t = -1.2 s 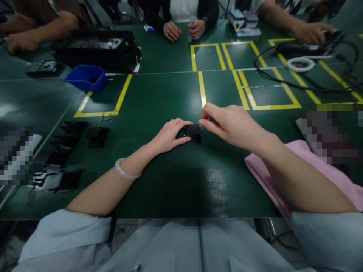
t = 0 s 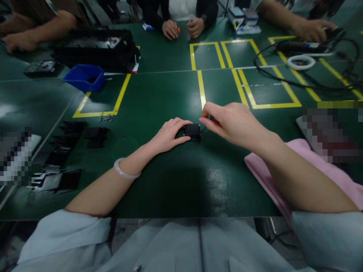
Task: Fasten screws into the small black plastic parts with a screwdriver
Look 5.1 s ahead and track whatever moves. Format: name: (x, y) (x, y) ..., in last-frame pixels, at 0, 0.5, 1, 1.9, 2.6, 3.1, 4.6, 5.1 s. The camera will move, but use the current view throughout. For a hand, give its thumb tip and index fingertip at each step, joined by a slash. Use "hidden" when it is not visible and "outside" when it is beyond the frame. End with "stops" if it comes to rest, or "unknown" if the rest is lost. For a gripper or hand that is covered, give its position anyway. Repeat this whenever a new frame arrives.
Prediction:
right hand: (203, 119)/(203, 118) (204, 118)/(200, 115) (205, 116)/(199, 111) (205, 117)/(199, 110) (201, 118)/(200, 116) stops

